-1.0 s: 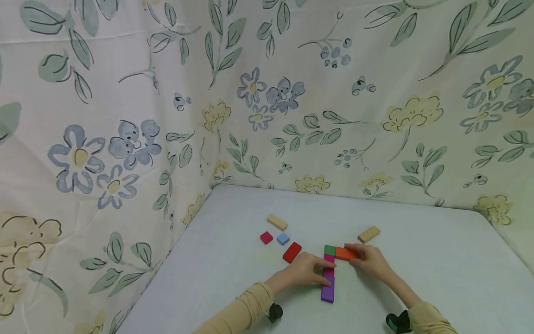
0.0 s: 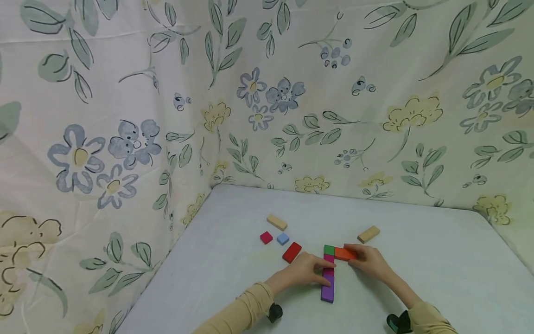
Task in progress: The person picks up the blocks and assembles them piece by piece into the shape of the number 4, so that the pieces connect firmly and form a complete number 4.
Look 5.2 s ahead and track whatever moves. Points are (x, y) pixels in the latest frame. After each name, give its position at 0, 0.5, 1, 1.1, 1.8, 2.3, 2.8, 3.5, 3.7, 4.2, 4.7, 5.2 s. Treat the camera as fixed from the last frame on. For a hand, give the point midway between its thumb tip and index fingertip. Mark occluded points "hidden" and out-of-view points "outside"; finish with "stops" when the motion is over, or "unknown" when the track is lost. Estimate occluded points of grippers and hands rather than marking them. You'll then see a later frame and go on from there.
natural wood rectangular block: (369, 234) (369, 234) (369, 234) (369, 234) (369, 234) (369, 234) (369, 234) (369, 234) (368, 234) (369, 235) (369, 230) (368, 221)
right hand: (347, 255) (348, 254) (352, 247) (355, 244) (373, 235) (377, 233) (377, 238) (374, 238) (374, 239) (374, 239) (375, 233) (374, 224)

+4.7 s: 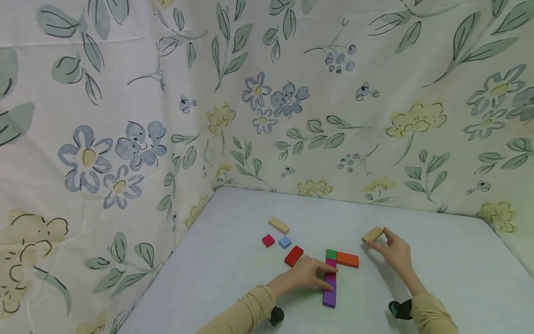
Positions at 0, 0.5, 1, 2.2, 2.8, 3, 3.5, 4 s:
natural wood rectangular block: (372, 235) (371, 225) (368, 217) (358, 204) (347, 214) (344, 220) (338, 228) (336, 234)
right hand: (378, 238) (377, 228) (375, 219) (364, 205) (353, 215) (349, 221) (343, 230) (340, 235)

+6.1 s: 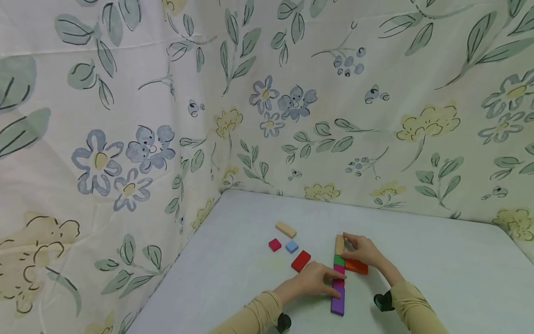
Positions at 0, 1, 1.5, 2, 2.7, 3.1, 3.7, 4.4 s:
right hand: (342, 247) (342, 248) (343, 242) (346, 235) (353, 239) (347, 254) (343, 265) (344, 268)

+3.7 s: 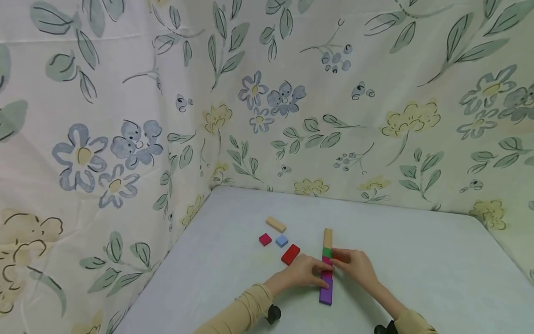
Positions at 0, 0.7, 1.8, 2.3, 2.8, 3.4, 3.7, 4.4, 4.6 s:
left hand: (332, 281) (333, 280) (334, 283) (334, 263) (317, 237) (295, 243) (293, 249) (290, 258) (291, 258)

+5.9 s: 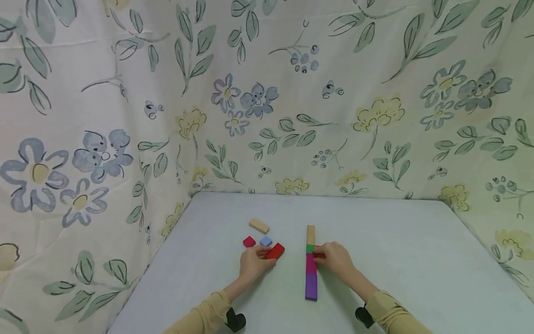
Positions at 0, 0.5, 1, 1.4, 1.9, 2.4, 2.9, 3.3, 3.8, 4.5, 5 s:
red rectangular block: (275, 252) (279, 242) (284, 238) (285, 236) (293, 237) (295, 244) (295, 246) stops
left hand: (274, 256) (277, 246) (281, 241) (283, 237) (290, 238) (294, 245) (293, 248) stops

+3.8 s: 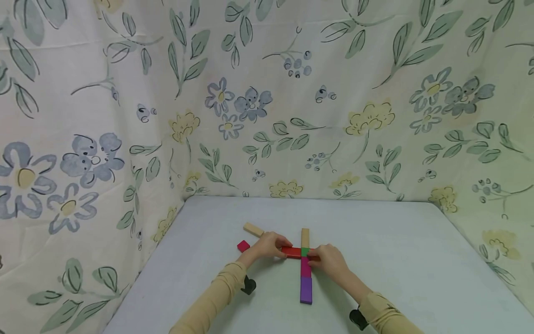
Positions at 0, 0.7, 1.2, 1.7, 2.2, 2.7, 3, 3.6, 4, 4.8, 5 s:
left hand: (290, 254) (290, 253) (291, 253) (290, 251) (291, 241) (287, 229) (277, 223) (263, 224) (261, 239) (262, 245) (262, 245)

